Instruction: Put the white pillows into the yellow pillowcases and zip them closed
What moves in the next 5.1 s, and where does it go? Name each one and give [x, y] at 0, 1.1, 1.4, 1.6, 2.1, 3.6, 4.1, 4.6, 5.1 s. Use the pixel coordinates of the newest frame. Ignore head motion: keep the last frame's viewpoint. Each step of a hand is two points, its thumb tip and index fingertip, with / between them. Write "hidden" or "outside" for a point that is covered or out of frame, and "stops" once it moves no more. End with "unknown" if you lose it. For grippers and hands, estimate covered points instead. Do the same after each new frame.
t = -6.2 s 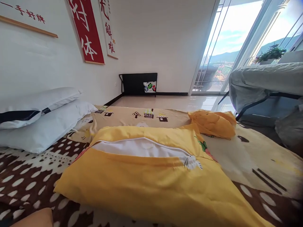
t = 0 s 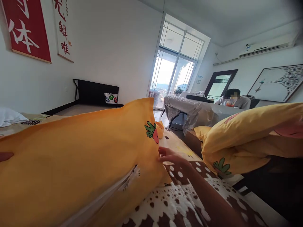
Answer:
yellow zippered pillowcase: [83, 161] [63, 159] [61, 161] [60, 161] [81, 168] [81, 163] [83, 171] [65, 146] [81, 141]
white pillow: [102, 202] [35, 137] [44, 147] [44, 148] [34, 154] [68, 139] [66, 153] [78, 158] [87, 153]
right hand: [158, 161]/[151, 152] [133, 149]/[133, 154] unknown

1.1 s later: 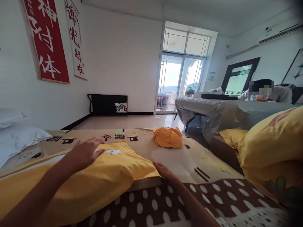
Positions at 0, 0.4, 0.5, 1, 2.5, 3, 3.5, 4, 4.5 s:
yellow zippered pillowcase: [76, 183] [74, 184] [73, 185] [95, 191] [95, 183] [96, 200] [77, 168] [93, 162] [101, 157]
white pillow: [50, 160] [59, 168] [58, 170] [49, 176] [82, 156] [78, 177] [91, 182] [100, 176] [100, 185]
left hand: [108, 150]/[109, 146] [115, 166]/[116, 165] [113, 165]/[114, 163] [105, 165]/[102, 167] unknown

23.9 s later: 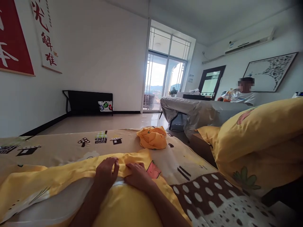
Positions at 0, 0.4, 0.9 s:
white pillow: [64, 205] [78, 203] [73, 207]
left hand: [116, 162]/[119, 164] [141, 185]/[143, 181] [143, 187]/[146, 178]
right hand: [127, 177]/[125, 168] [147, 160]/[143, 156] [145, 157]/[145, 151]

